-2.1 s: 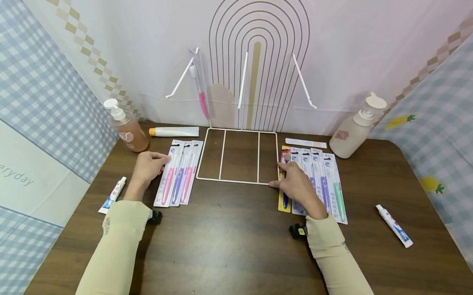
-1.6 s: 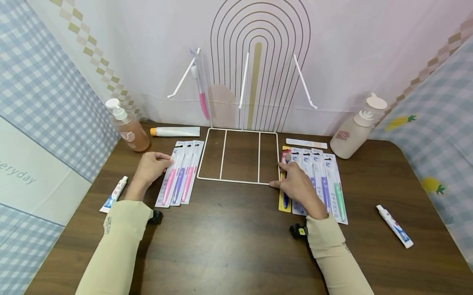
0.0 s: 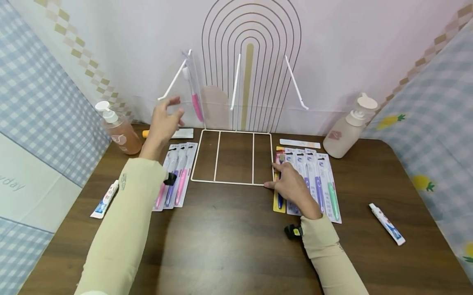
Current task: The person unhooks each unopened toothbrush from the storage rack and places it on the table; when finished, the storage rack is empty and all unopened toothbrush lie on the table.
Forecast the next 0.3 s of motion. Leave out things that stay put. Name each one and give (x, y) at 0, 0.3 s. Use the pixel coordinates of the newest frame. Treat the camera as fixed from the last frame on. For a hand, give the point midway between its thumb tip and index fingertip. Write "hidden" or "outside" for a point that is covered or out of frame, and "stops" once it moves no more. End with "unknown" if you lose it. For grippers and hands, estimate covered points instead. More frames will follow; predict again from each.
left hand: (183, 104) (187, 86)

